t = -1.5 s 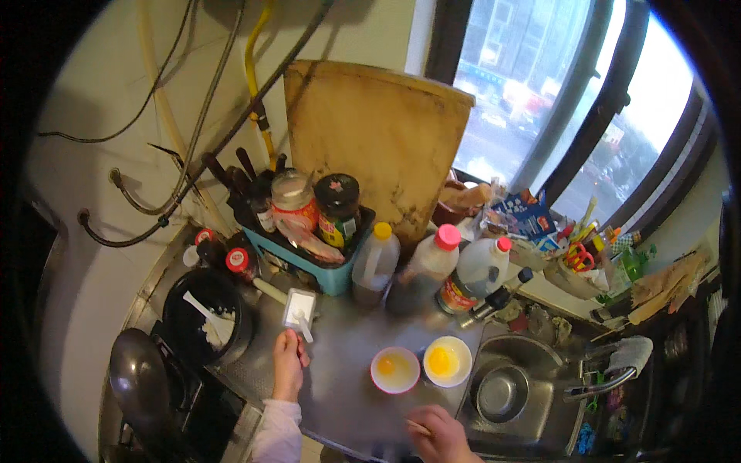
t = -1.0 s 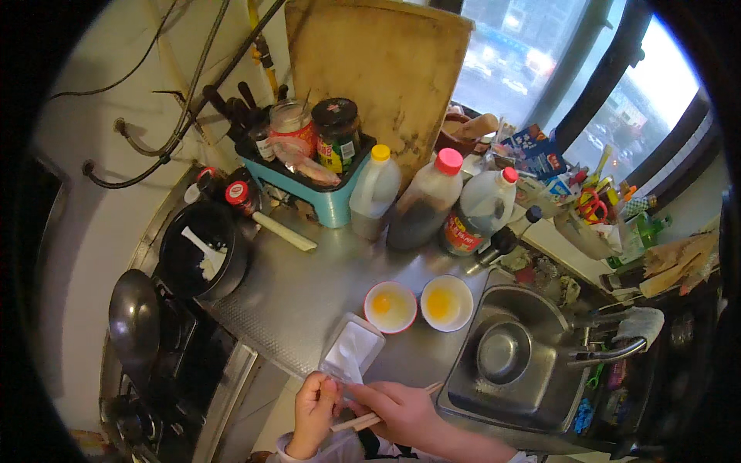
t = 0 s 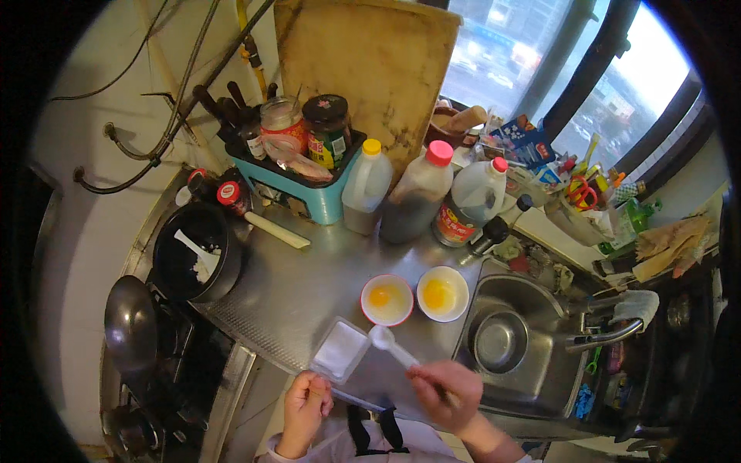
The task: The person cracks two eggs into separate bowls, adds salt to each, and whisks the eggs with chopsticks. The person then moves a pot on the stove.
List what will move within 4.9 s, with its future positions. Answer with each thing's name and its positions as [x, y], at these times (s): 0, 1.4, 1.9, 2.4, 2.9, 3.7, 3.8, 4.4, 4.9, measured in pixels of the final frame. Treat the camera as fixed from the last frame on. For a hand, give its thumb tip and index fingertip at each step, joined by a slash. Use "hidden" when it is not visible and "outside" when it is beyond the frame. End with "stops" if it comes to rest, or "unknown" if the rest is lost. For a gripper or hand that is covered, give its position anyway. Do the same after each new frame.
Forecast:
clear plastic salt box: [340, 351] [340, 331] [352, 334] [365, 335] [368, 339] [365, 358] [361, 360] stops
small white plastic spoon: [393, 346] [438, 295] [490, 290] [498, 287] [498, 287] [358, 365] [354, 366] [428, 334] [491, 295]
pair of wooden chopsticks: hidden [467, 360] [505, 346] [501, 349] [506, 345] [404, 405] [400, 405] [463, 374] [507, 346]
left hand: [316, 379]/[324, 386] [303, 373]/[311, 381] [301, 372]/[310, 383] [307, 372]/[314, 383] [312, 375]/[319, 384] [326, 387]/[330, 392] [325, 388]/[330, 392] [318, 385]/[323, 394] [313, 382]/[319, 393]
right hand: [412, 380]/[414, 368] [451, 333]/[454, 319] [497, 325]/[500, 311] [505, 331]/[508, 309] [505, 324]/[508, 309] [386, 396]/[377, 382] [381, 397]/[372, 383] [453, 366]/[452, 354] [499, 333]/[500, 315]

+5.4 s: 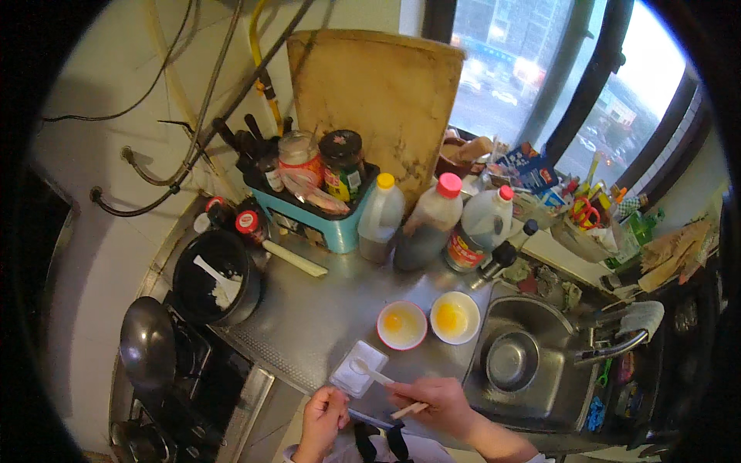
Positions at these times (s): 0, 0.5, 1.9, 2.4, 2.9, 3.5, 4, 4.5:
clear plastic salt box: [359, 369] [302, 272] [294, 236] [292, 233] stops
small white plastic spoon: [370, 372] [319, 281] hidden hidden hidden hidden hidden hidden
pair of wooden chopsticks: [411, 409] [420, 381] hidden [480, 362] [466, 355] [450, 442] outside outside
red-rimmed bowl with egg: [402, 325] [402, 325] [402, 325] [402, 325] [399, 327] [359, 449] outside outside
left hand: [338, 392]/[342, 400] [295, 296]/[300, 307] [285, 246]/[290, 256] [304, 261]/[298, 258] [387, 343]/[382, 330] [330, 442]/[332, 426] outside/[292, 461] outside/[250, 453]
right hand: [397, 403]/[388, 384] [399, 384]/[398, 360] [386, 369]/[387, 357] [464, 348]/[456, 345] [474, 355]/[468, 357] [454, 452]/[462, 444] outside outside

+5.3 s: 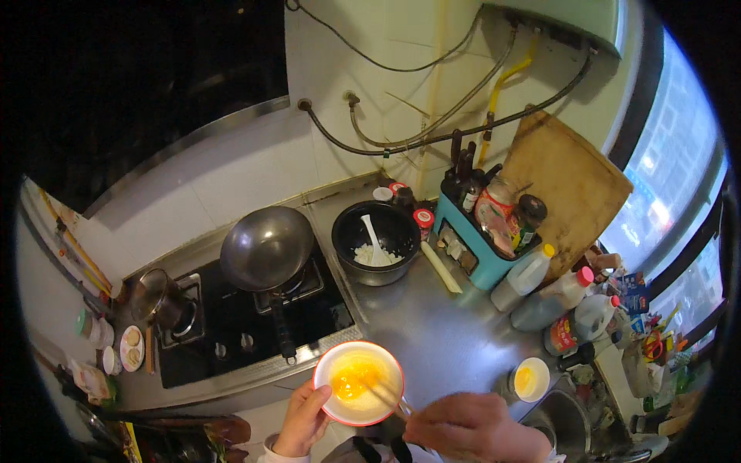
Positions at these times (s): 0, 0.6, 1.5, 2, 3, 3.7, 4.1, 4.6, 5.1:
pair of wooden chopsticks: [399, 406] [377, 399] [380, 425] [390, 412] [407, 407] [407, 407] [393, 417] [386, 416] [387, 408]
red-rimmed bowl with egg: [359, 383] [345, 376] [341, 394] [344, 399] [368, 387] [364, 389] [369, 386] [367, 384] [361, 384]
right hand: [426, 445]/[404, 433] [403, 434]/[392, 420] outside/[390, 450] [407, 458]/[398, 447] [430, 447]/[410, 433] [426, 443]/[409, 428] [422, 454]/[409, 441] [413, 450]/[400, 434] [411, 443]/[401, 421]

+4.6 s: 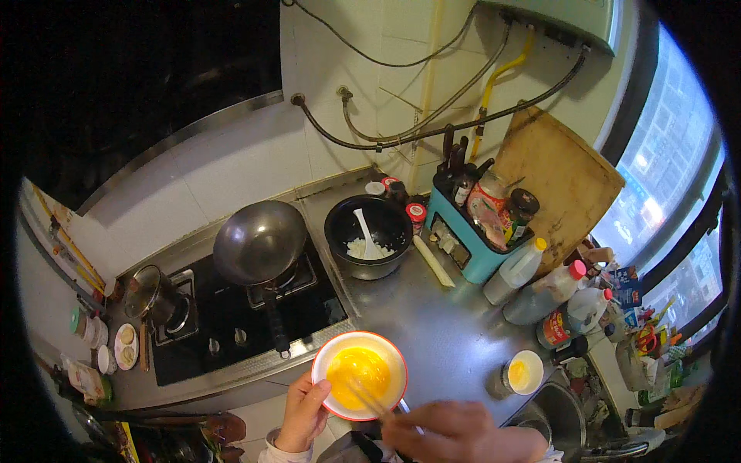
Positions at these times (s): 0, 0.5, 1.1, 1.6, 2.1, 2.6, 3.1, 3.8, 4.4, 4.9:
pair of wooden chopsticks: [380, 409] [380, 400] [385, 405] [378, 415] [369, 423] [358, 428] [352, 418] [360, 428] [371, 395] [440, 387]
red-rimmed bowl with egg: [360, 375] [355, 375] [353, 377] [348, 379] [347, 379] [343, 380] [345, 379] [343, 378] [347, 374] [370, 367]
left hand: [325, 382]/[335, 367] [321, 382]/[332, 367] [317, 385]/[329, 368] [315, 387]/[325, 373] [313, 388]/[324, 372] [310, 389]/[321, 374] [312, 389]/[322, 376] [310, 386]/[320, 372] [314, 383]/[324, 369] [336, 370]/[347, 359]
right hand: [408, 443]/[395, 427] [406, 435]/[395, 414] [411, 453]/[397, 433] [404, 457]/[386, 439] [391, 453]/[376, 436] outside/[365, 450] [386, 454]/[368, 441] [391, 455]/[371, 443] [390, 426]/[376, 405] [425, 403]/[420, 385]

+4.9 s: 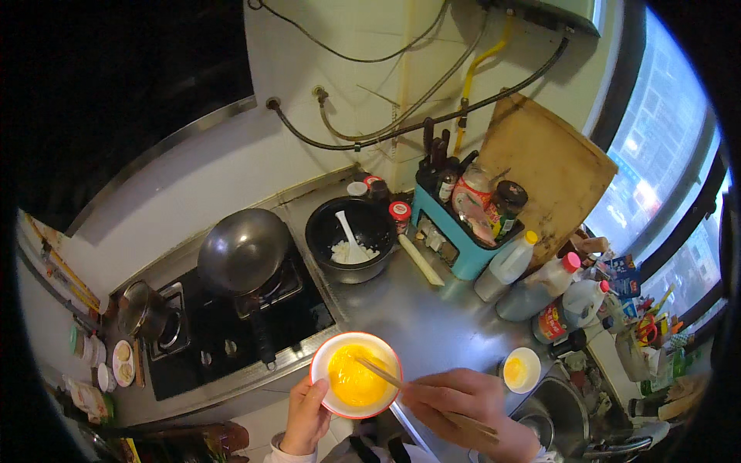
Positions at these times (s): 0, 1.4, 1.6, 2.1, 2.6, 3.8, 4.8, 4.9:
pair of wooden chopsticks: [424, 399] [528, 329] [527, 316] [508, 302] [503, 301] [507, 320] [424, 375] [424, 375]
red-rimmed bowl with egg: [357, 375] [438, 338] [452, 330] [455, 323] [456, 323] [478, 342] [487, 343] [487, 343]
left hand: [322, 380]/[333, 368] [397, 348]/[403, 341] [416, 342]/[419, 333] [430, 336]/[430, 329] [433, 339]/[434, 330] [463, 360]/[455, 353] [138, 406]/[159, 427] [129, 397]/[148, 416]
right hand: [409, 416]/[401, 399] [477, 348]/[480, 338] [480, 340]/[483, 333] [477, 308]/[479, 306] [477, 309]/[478, 306] [507, 316]/[510, 328] [225, 410]/[231, 393] [215, 408]/[222, 392]

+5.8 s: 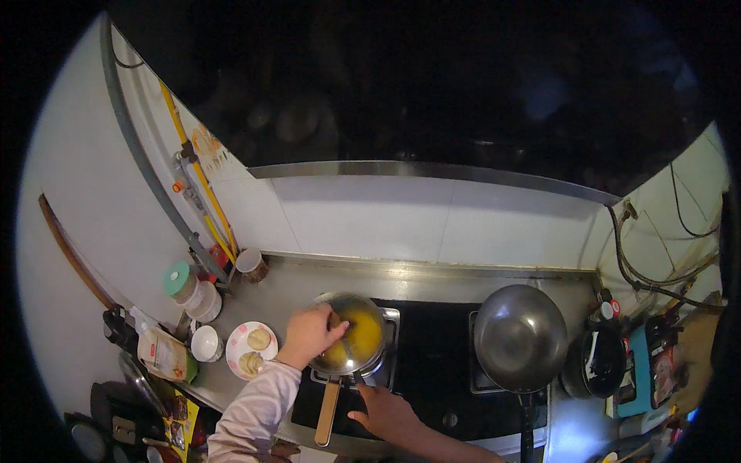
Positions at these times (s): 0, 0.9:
glass pot lid: [345, 332] [226, 303]
dark long-handled ladle: [353, 366] [376, 335]
left hand: [346, 325]/[328, 319] [230, 309]/[245, 311]
right hand: [352, 414]/[362, 386] [399, 388]/[402, 361]

